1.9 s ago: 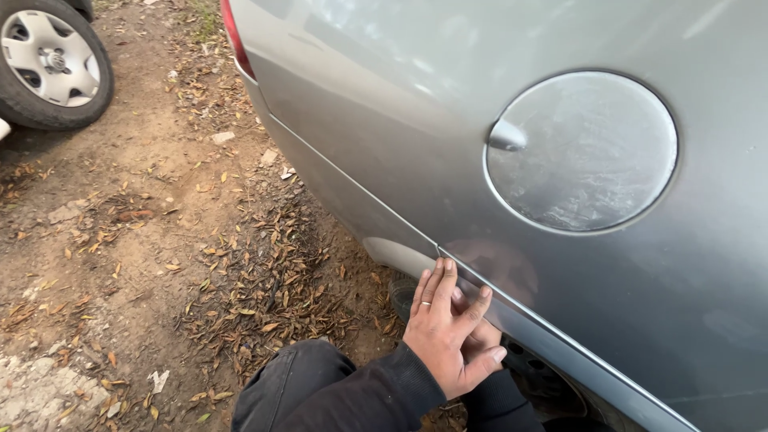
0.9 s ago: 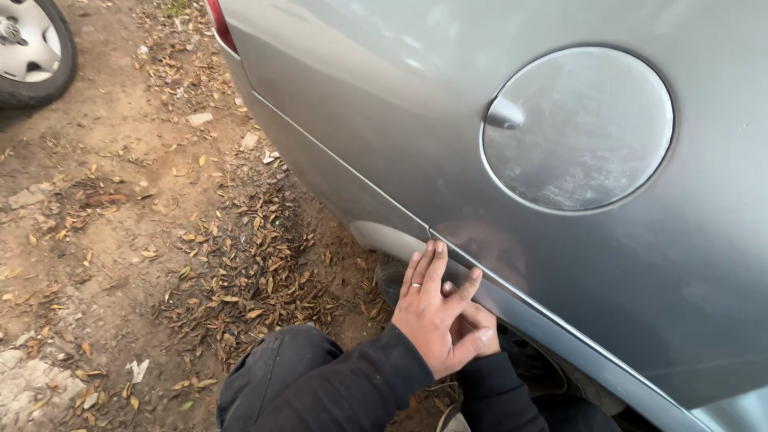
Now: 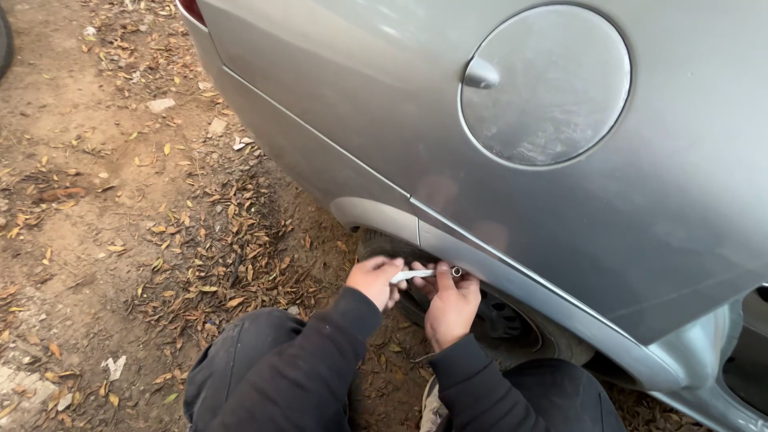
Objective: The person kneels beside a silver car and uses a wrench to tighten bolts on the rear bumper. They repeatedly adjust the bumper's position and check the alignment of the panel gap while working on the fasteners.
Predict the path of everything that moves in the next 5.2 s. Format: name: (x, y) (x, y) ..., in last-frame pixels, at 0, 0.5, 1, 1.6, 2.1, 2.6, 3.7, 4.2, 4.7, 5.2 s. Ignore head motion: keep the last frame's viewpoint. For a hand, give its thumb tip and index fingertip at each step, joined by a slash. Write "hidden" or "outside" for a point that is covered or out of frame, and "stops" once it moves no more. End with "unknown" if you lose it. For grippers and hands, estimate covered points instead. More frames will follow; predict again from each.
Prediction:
silver L-shaped socket wrench: (422, 274) (424, 268) (427, 267) hidden hidden (402, 255) hidden hidden hidden (398, 254)
left hand: (404, 262)/(400, 269) (421, 259)/(413, 256) (501, 367)/(520, 292) (466, 277)/(435, 220) (416, 234)/(412, 226) (405, 244)/(406, 237) (384, 226)/(381, 213) (385, 237)/(386, 228) (388, 231)/(389, 222) (400, 248)/(401, 244)
right hand: (445, 263)/(445, 259) (430, 284)/(428, 275) (432, 275)/(430, 264) (431, 251)/(430, 240) (420, 249)/(417, 245) (419, 245)/(418, 235) (430, 245)/(424, 220) (425, 249)/(435, 221) (442, 246)/(446, 222) (447, 248)/(453, 224)

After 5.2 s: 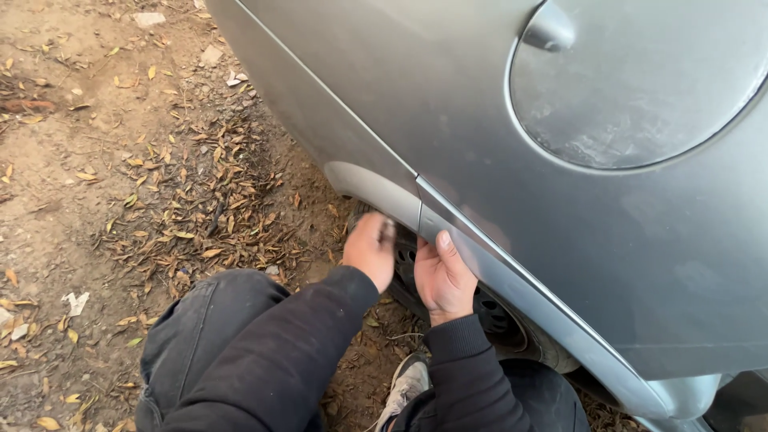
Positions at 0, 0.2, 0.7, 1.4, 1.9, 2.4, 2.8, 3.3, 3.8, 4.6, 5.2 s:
silver L-shaped socket wrench: (388, 232) (408, 250) hidden hidden hidden hidden hidden hidden hidden hidden hidden
left hand: (391, 226)/(392, 221) (408, 244)/(410, 238) (403, 224)/(408, 226) (422, 248)/(426, 260) (397, 210)/(399, 207) (396, 217)/(398, 209) (411, 217)/(408, 208) (401, 228)/(400, 221) (402, 225)/(401, 218) (405, 236)/(407, 234) (416, 247)/(418, 248)
right hand: (444, 236)/(454, 209) (444, 237)/(455, 211) (449, 235)/(456, 211) (446, 237)/(454, 214) (448, 239)/(452, 209) (458, 247)/(463, 215) (469, 246)/(468, 220) stops

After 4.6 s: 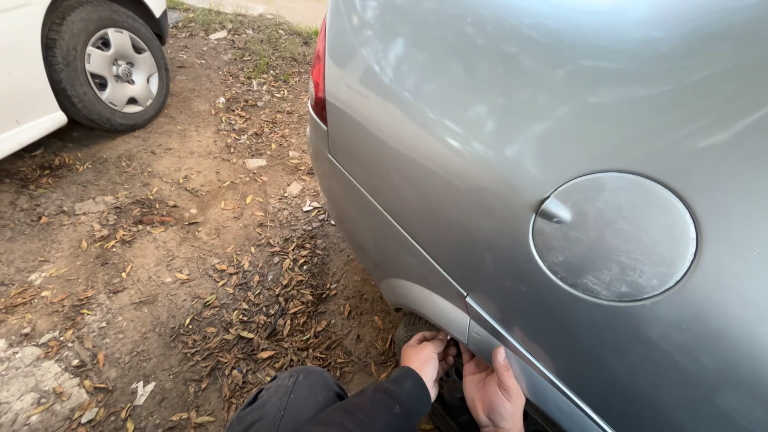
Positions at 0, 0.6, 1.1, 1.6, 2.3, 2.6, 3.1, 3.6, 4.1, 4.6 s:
left hand: (442, 332)/(443, 330) (451, 344)/(452, 345) (458, 357)/(462, 355) (451, 343)/(456, 336) (467, 365)/(475, 365) (455, 347)/(461, 339) (442, 319)/(442, 313) (443, 332)/(445, 334) (453, 345)/(460, 353) (436, 314)/(439, 308)
right hand: (503, 348)/(501, 323) (500, 348)/(501, 324) (498, 348)/(494, 321) (501, 347)/(499, 319) (497, 351)/(502, 326) (490, 351)/(497, 326) (488, 348)/(494, 320) (487, 342)/(491, 315) (480, 345)/(485, 318) (474, 336)/(485, 315)

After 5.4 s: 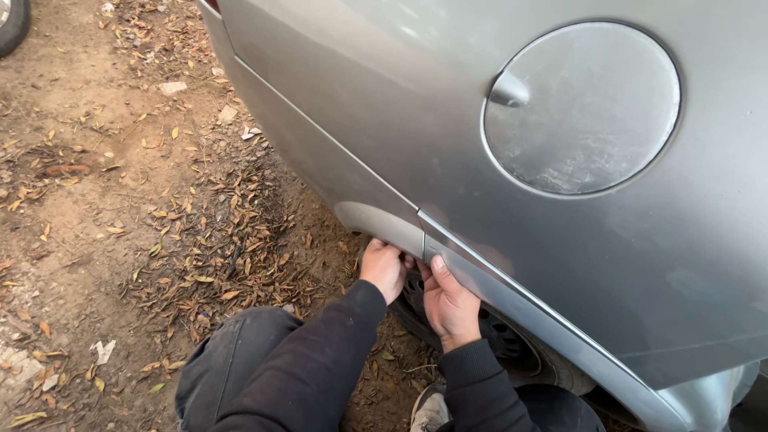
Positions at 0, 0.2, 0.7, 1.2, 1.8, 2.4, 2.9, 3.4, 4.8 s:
left hand: (403, 239)/(404, 237) (406, 242)/(407, 241) (407, 244)/(404, 238) (403, 243)/(399, 236) (402, 244)/(397, 232) (391, 243)/(392, 231) (391, 239)/(400, 240) (429, 283)/(427, 274) (400, 288)/(405, 288)
right hand: (438, 259)/(444, 239) (440, 258)/(448, 241) (442, 262)/(444, 240) (447, 262)/(449, 239) (450, 262)/(451, 238) (454, 261)/(451, 236) (453, 258)/(449, 235) (456, 261)/(452, 234) (444, 250)/(452, 237)

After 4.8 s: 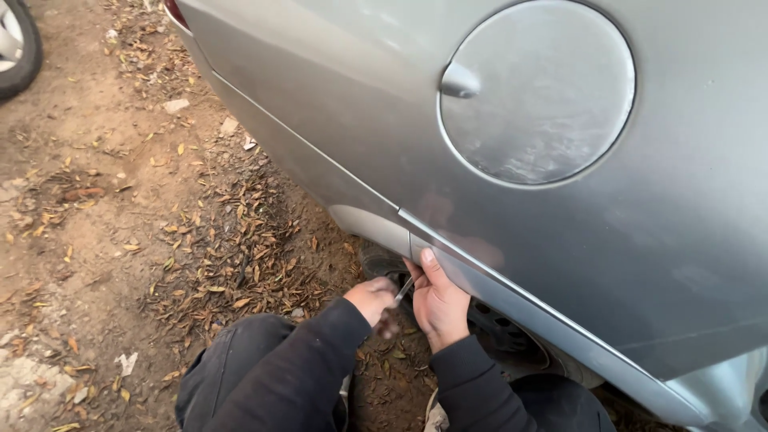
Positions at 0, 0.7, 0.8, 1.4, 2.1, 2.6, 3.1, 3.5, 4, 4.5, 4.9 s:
silver L-shaped socket wrench: (402, 292) (378, 258) (382, 256) (377, 255) (382, 254) hidden hidden hidden (426, 283) (420, 281) hidden
left hand: (394, 294)/(400, 293) (364, 266)/(364, 275) (375, 261)/(378, 267) (390, 253)/(396, 250) (396, 254)/(405, 249) (387, 245)/(385, 245) (384, 248)/(389, 242) (389, 253)/(399, 249) (422, 284)/(432, 286) (423, 277)/(434, 280) (403, 262)/(413, 260)

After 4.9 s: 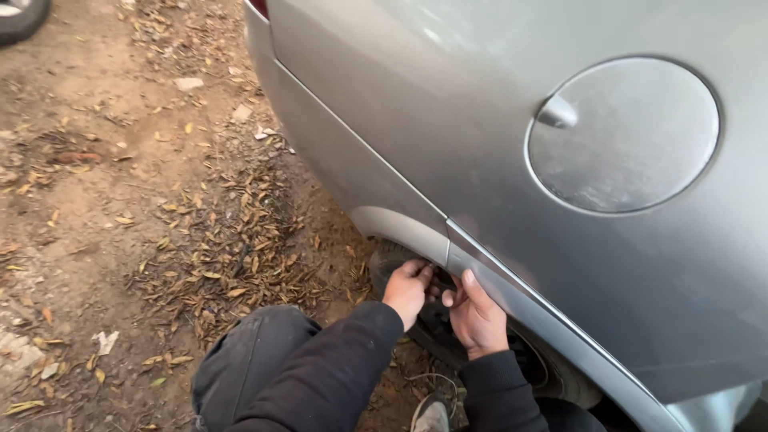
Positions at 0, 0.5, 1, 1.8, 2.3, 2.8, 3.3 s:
left hand: (428, 267)/(435, 266) (417, 253)/(425, 250) (432, 266)/(430, 260) (431, 271)/(434, 262) (437, 275)/(440, 266) (423, 256)/(429, 251) (433, 280)/(441, 265)

